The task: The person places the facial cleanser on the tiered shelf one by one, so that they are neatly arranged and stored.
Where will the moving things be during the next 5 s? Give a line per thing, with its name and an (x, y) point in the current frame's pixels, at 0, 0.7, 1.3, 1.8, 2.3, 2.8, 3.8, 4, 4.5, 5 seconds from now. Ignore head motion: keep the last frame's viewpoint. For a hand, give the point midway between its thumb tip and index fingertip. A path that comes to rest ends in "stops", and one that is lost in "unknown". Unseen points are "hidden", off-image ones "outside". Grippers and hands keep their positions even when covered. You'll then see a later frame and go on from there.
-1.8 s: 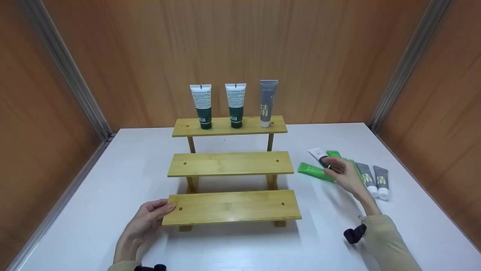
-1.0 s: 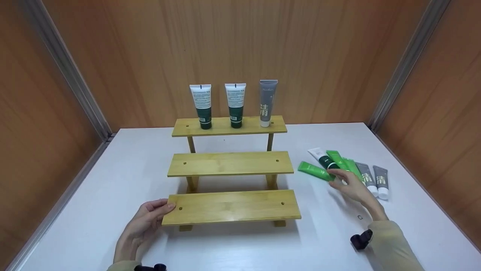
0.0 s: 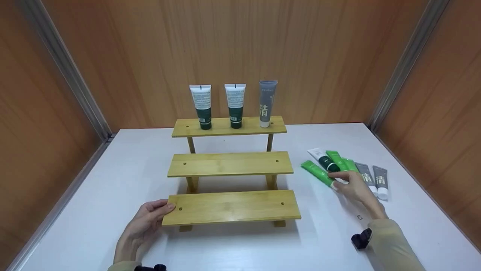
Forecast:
bright green tube with white cap: (319, 175) (320, 181) (320, 181) (319, 180) (319, 177) (318, 171) (314, 160) (310, 159) (293, 155) (274, 151)
right hand: (327, 179) (326, 181) (325, 184) (323, 184) (324, 181) (322, 178) (313, 167) (308, 166) (288, 164) (269, 159)

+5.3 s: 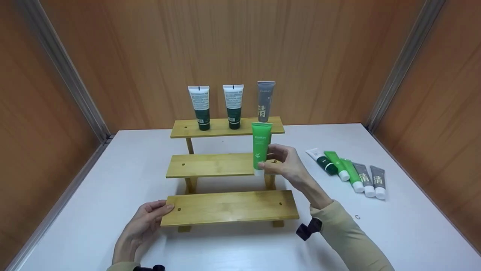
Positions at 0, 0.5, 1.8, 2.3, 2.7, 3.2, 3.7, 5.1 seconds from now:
bright green tube with white cap: (261, 148) (246, 145) (206, 143) (201, 143) stops
right hand: (255, 157) (240, 152) (202, 150) (197, 151) (197, 150) (197, 150) (216, 147) (320, 168)

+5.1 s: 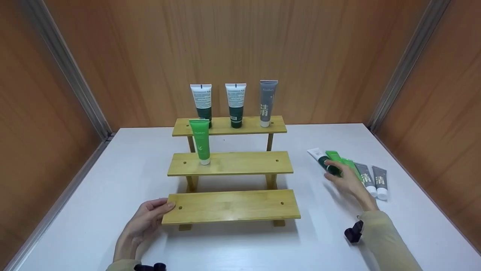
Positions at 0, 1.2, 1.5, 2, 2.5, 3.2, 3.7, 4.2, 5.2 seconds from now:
white and dark green tube: (323, 160) (322, 161) (323, 163) (322, 169) (322, 176) (322, 176) (321, 175) (320, 171) (315, 160)
right hand: (322, 168) (324, 170) (326, 172) (328, 175) (328, 176) (324, 179) (324, 178) (322, 175) (315, 165)

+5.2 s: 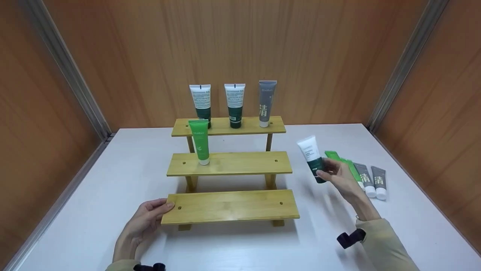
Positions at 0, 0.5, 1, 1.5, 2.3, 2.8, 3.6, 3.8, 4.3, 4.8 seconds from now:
white and dark green tube: (314, 160) (305, 156) (284, 152) (267, 145) (246, 144) (239, 144) stops
right hand: (314, 165) (302, 162) (283, 158) (265, 151) (242, 149) (234, 149) (232, 149) (232, 149) (241, 147) (285, 146)

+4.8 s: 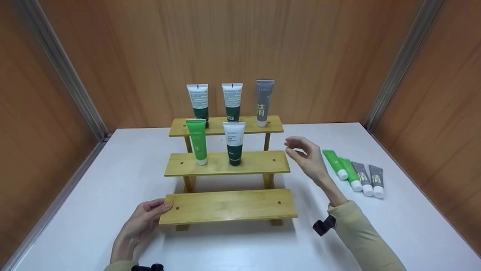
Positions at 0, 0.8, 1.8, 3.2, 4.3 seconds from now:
bright green tube with white cap: (336, 164) (336, 164) (336, 164) (331, 173) (326, 176)
right hand: (283, 145) (329, 167) (329, 173) (331, 176) (328, 179)

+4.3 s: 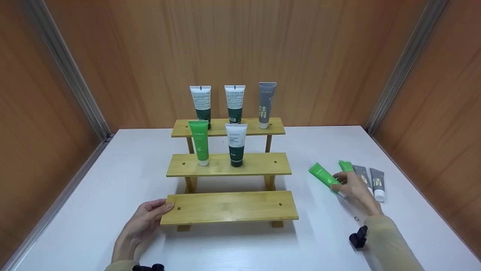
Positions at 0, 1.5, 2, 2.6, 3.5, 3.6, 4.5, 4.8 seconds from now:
bright green tube with white cap: (327, 178) (320, 167) (315, 162) (309, 155) (293, 145) (291, 144) (273, 144) (271, 144)
right hand: (329, 182) (319, 171) (313, 167) (305, 160) (287, 151) (285, 150) (267, 149) (265, 147)

